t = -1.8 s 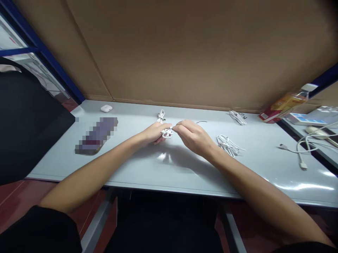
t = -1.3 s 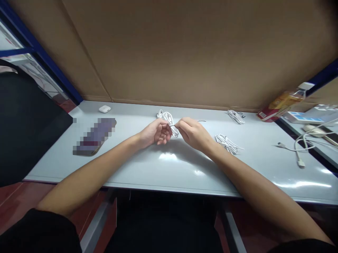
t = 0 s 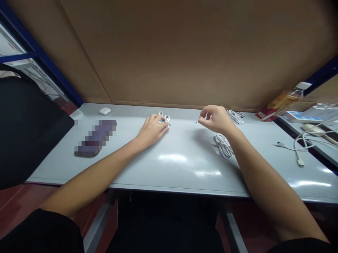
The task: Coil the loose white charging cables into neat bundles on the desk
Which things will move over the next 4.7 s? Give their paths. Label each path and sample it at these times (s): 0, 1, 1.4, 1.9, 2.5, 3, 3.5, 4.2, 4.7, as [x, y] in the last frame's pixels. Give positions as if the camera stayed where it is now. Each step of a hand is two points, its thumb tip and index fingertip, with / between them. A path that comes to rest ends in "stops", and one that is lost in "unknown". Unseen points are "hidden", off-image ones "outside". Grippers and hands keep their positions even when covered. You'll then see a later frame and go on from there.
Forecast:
white charging cable: [223, 146] [223, 146] [206, 147] [194, 148] [188, 146] [177, 148] [175, 146] [179, 141] [177, 131]
left hand: [167, 128]/[169, 127] [168, 131]/[170, 128] [174, 135]/[176, 133] [185, 150]/[186, 151] [181, 131]/[180, 134] [174, 123]/[177, 122] [174, 129]/[179, 129] [176, 144]/[183, 133] [176, 133]/[175, 121]
right hand: [202, 120]/[202, 121] [216, 134]/[216, 129] [202, 139]/[202, 136] [189, 128]/[190, 129] [193, 131]/[194, 131] [188, 140]/[188, 141] [179, 146]/[182, 144] [177, 145]/[182, 146] [189, 144]/[181, 137]

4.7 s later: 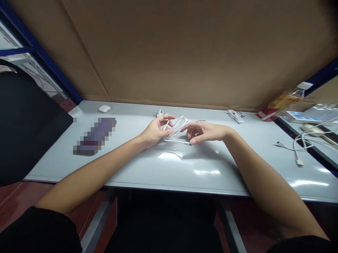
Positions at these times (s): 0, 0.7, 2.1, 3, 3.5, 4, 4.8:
white charging cable: [177, 129] [174, 126] [180, 132] [179, 137] [179, 134] [182, 135] [185, 138]
left hand: [176, 132]/[175, 119] [173, 129]/[172, 119] [179, 133]/[180, 123] [182, 137]/[174, 135] [176, 129]/[177, 125] [146, 115]/[150, 112] [167, 135]/[165, 136]
right hand: [190, 143]/[181, 136] [196, 138]/[199, 141] [185, 136]/[186, 134] [182, 139]/[180, 141] [188, 131]/[187, 132] [219, 120]/[220, 121] [203, 138]/[206, 136]

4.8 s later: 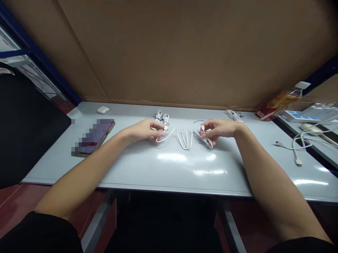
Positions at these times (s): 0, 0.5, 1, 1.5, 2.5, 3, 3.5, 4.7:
white charging cable: [185, 138] [176, 135] [178, 135] [177, 134] [177, 133] [178, 135] [179, 138] [179, 139]
left hand: [167, 136]/[165, 137] [173, 134]/[176, 139] [176, 139]/[178, 142] [174, 135]/[179, 133] [179, 134]/[182, 133] [177, 136]/[177, 140] [177, 142]/[171, 144] [178, 142]/[171, 146]
right hand: [203, 139]/[206, 136] [175, 134]/[179, 133] [180, 132]/[182, 124] [179, 139]/[181, 139] [180, 136]/[175, 131] [181, 137]/[184, 141] [175, 142]/[185, 146] [177, 142]/[186, 147]

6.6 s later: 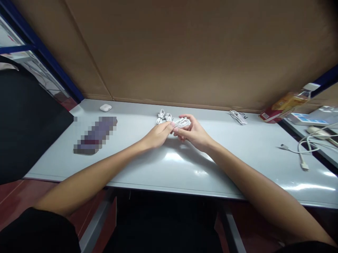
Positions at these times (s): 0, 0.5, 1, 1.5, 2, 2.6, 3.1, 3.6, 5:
right hand: [175, 130]/[178, 118] [175, 137]/[175, 126] [175, 133]/[176, 127] [178, 127]/[178, 126] [178, 129]/[176, 131] [176, 129]/[177, 114] [175, 129]/[174, 131] stops

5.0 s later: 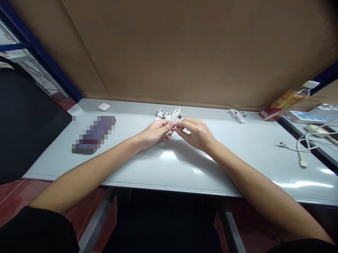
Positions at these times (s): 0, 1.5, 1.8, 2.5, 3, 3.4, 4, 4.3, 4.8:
white charging cable: [174, 121] [178, 119] [178, 120] [177, 121] [176, 119] [173, 126] [167, 136] [173, 121] [177, 124]
black twist tie: hidden [176, 123] [175, 124] hidden hidden hidden [169, 130] [173, 124] [177, 125]
left hand: [176, 122]/[174, 132] [175, 121]/[179, 124] [176, 121]/[177, 122] [177, 126]/[177, 127] [179, 123]/[176, 129] [176, 124]/[174, 128] [175, 120]/[173, 120] [172, 121]/[173, 135] [175, 128]/[173, 140]
right hand: [177, 128]/[174, 130] [177, 125]/[177, 130] [178, 126]/[175, 129] [178, 127]/[178, 132] [178, 124]/[178, 128] [179, 128]/[176, 134] [174, 130]/[174, 134] [176, 124]/[177, 127] [182, 126]/[182, 129]

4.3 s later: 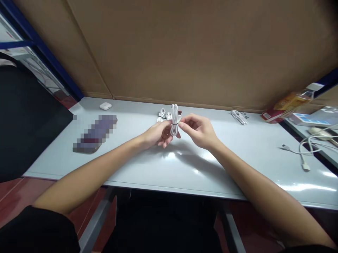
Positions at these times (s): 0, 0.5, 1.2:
white charging cable: [175, 121] [179, 125] [182, 128]
black twist tie: [175, 124] [179, 125] [182, 128]
left hand: [174, 121]/[175, 136] [177, 129]/[174, 140] [170, 127]/[171, 124]
right hand: [179, 124]/[179, 127] [184, 126]/[183, 129] [183, 130]/[185, 125]

